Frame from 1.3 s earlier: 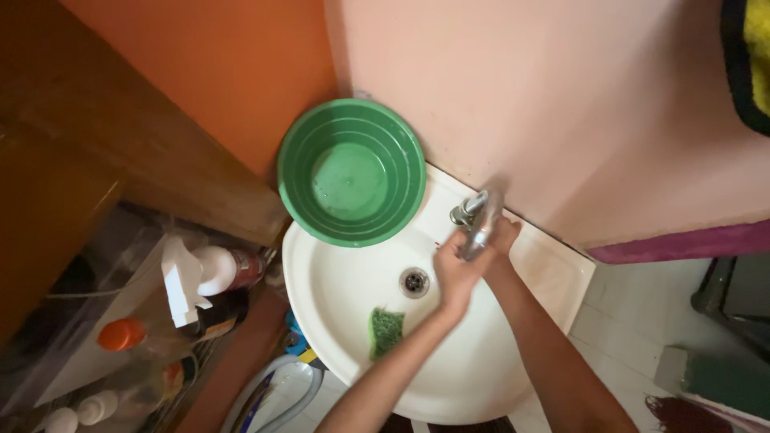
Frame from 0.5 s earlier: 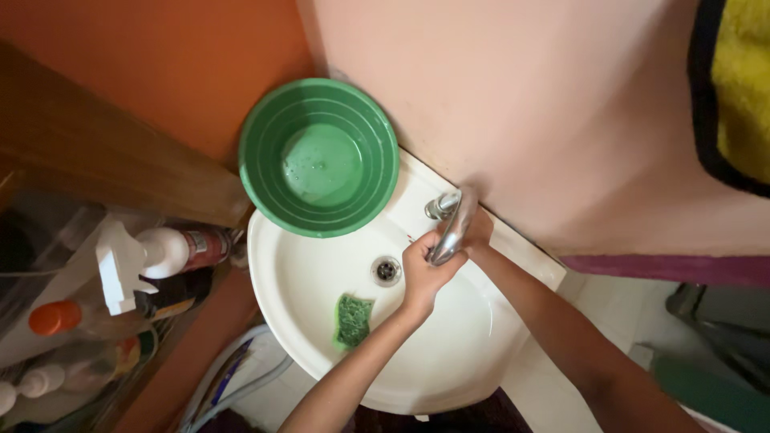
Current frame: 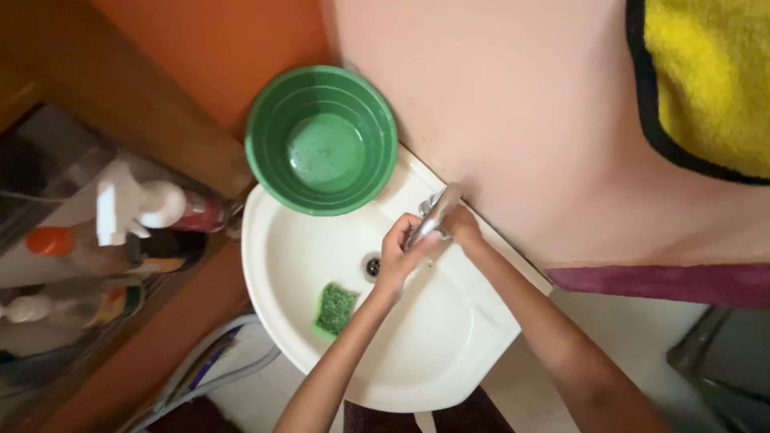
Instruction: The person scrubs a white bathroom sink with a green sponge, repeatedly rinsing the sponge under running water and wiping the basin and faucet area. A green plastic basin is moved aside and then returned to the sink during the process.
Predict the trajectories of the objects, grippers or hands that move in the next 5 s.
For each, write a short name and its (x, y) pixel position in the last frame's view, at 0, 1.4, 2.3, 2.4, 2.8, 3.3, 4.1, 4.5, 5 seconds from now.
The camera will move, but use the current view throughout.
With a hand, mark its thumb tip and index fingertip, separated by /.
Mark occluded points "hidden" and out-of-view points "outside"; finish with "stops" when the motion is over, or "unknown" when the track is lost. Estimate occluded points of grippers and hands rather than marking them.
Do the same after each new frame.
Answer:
green sponge: (334, 309) (334, 309) (334, 309) (334, 309) (334, 309) (413, 319) (354, 294) (396, 279) (406, 293)
left hand: (426, 235)/(421, 233) (410, 277)/(407, 276) (457, 255)/(448, 224) (459, 259)/(447, 222) (403, 316)/(391, 299) (338, 322)/(327, 309) (335, 322)/(314, 298) (327, 317)/(308, 300) (326, 315)/(306, 300)
right hand: (431, 213)/(438, 213) (418, 221)/(437, 217) (433, 218)/(444, 215) (436, 214)/(443, 213) (415, 290)/(430, 272) (403, 343)/(405, 321) (343, 324)/(354, 307) (384, 305)/(389, 277) (400, 314)/(405, 310)

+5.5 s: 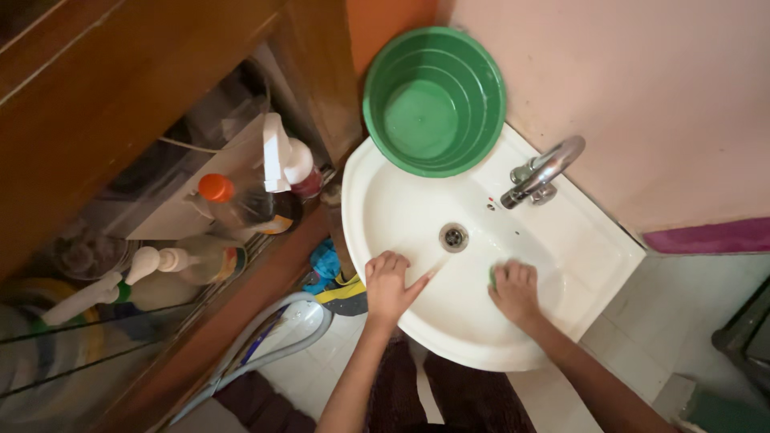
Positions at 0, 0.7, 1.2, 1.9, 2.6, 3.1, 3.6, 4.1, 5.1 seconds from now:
green sponge: (497, 279) (465, 298) (505, 293) (496, 346) (515, 303) (524, 369) (553, 317) (561, 232) (570, 326)
left hand: (427, 276)/(407, 265) (429, 286)/(411, 263) (452, 309)/(435, 302) (452, 310)/(438, 311) stops
right hand: (487, 288)/(492, 276) (454, 313)/(460, 291) (482, 317)/(484, 292) (495, 364)/(481, 341) (519, 382)/(502, 356) (517, 382)/(510, 357) (543, 337)/(540, 306) (552, 258)/(557, 227) (560, 358)/(550, 324)

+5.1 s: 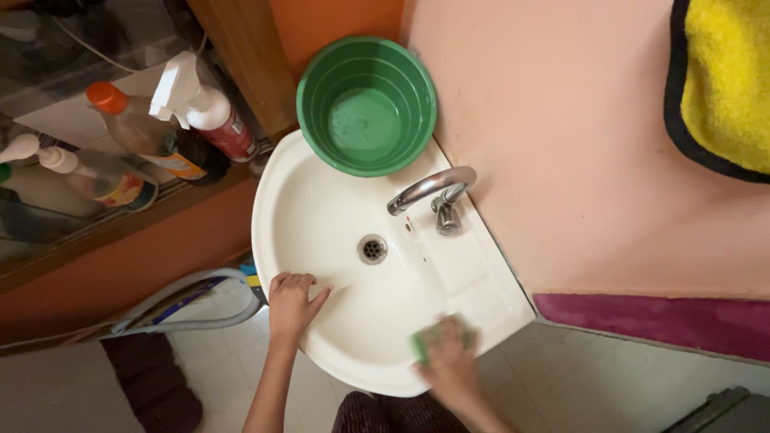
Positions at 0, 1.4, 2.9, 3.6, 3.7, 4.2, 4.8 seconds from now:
green sponge: (436, 342) (301, 334) (264, 232) (369, 243) (372, 225) (322, 291) (329, 285)
left hand: (328, 288)/(312, 286) (305, 266)/(304, 266) (210, 260)/(206, 254) (275, 246)/(268, 240) (287, 247)/(279, 237) (318, 263)/(300, 239) (314, 257)/(292, 228)
right hand: (414, 366)/(419, 334) (292, 357)/(307, 322) (244, 245)/(271, 224) (362, 224)/(360, 230) (362, 213)/(362, 216) (304, 300)/(322, 277) (311, 300)/(316, 272)

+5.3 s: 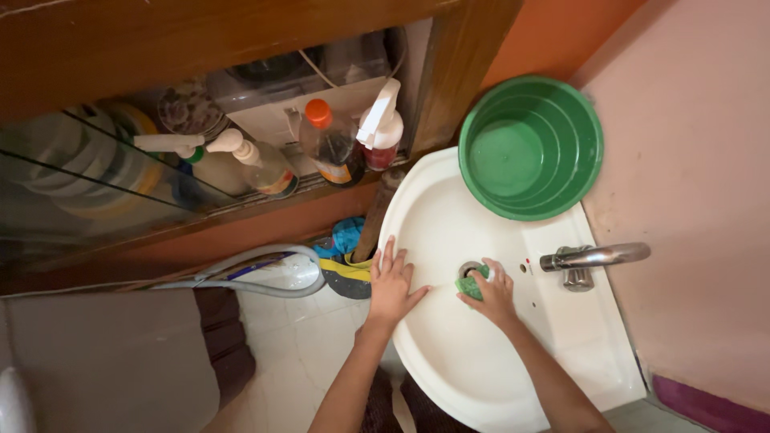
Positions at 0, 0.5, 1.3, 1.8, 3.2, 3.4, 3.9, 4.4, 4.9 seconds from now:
green sponge: (474, 281) (433, 337) (479, 315) (437, 261) (443, 202) (408, 244) (413, 205) (466, 345) (480, 282)
left hand: (427, 289)/(410, 270) (425, 287)/(409, 273) (430, 290)/(406, 252) (435, 291)/(407, 248) (432, 290)/(404, 246) (434, 287)/(404, 243) (437, 295)/(405, 243) (435, 298)/(419, 265) (430, 286)/(416, 275)
right hand: (453, 296)/(465, 272) (423, 345)/(437, 312) (459, 331)/(470, 307) (417, 252)/(447, 231) (424, 196)/(450, 187) (404, 264)/(414, 245) (397, 212)/(415, 195) (454, 362)/(457, 340) (463, 293)/(472, 276)

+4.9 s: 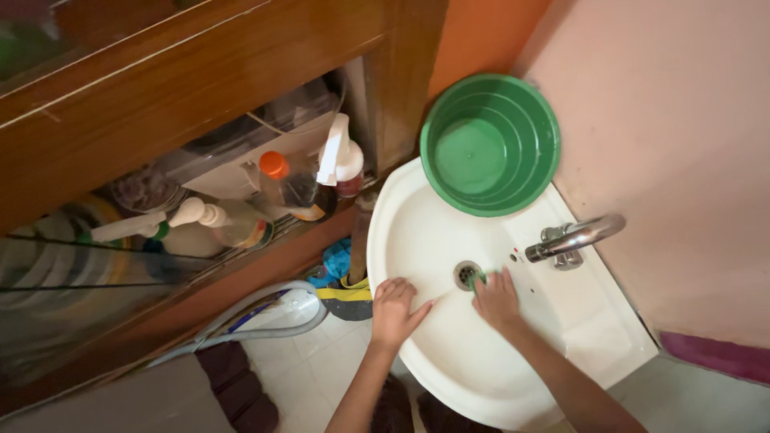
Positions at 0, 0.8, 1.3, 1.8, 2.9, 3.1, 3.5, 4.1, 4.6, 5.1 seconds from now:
green sponge: (480, 283) (435, 351) (450, 310) (492, 318) (518, 331) (488, 330) (478, 325) (541, 352) (525, 352) (450, 355)
right hand: (466, 298)/(472, 278) (434, 355)/(438, 347) (438, 298)/(453, 290) (480, 328)/(487, 307) (499, 348)/(510, 325) (433, 329)/(440, 316) (461, 335)/(473, 315) (504, 364)/(514, 344) (499, 372)/(498, 353) (430, 367)/(428, 355)

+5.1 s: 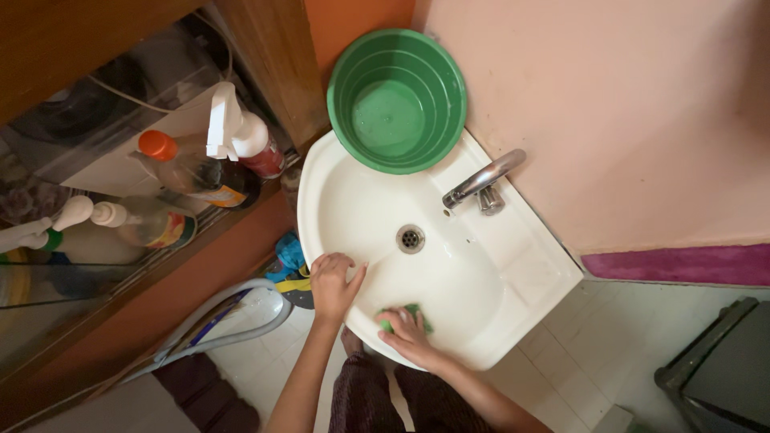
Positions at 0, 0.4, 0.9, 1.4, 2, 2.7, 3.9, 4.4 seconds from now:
green sponge: (403, 320) (537, 283) (422, 322) (381, 331) (379, 280) (405, 231) (410, 251) (414, 251)
left hand: (364, 265)/(351, 267) (362, 264)/(351, 268) (363, 266)/(350, 268) (362, 264)/(350, 268) (349, 261)/(340, 259) (373, 267)/(346, 240) (361, 259)/(345, 254) (361, 256)/(345, 252)
right hand: (385, 335)/(385, 324) (504, 301)/(513, 285) (398, 340)/(407, 333) (375, 340)/(378, 317) (377, 290)/(378, 277) (389, 266)/(390, 235) (402, 244)/(413, 250) (403, 259)/(413, 249)

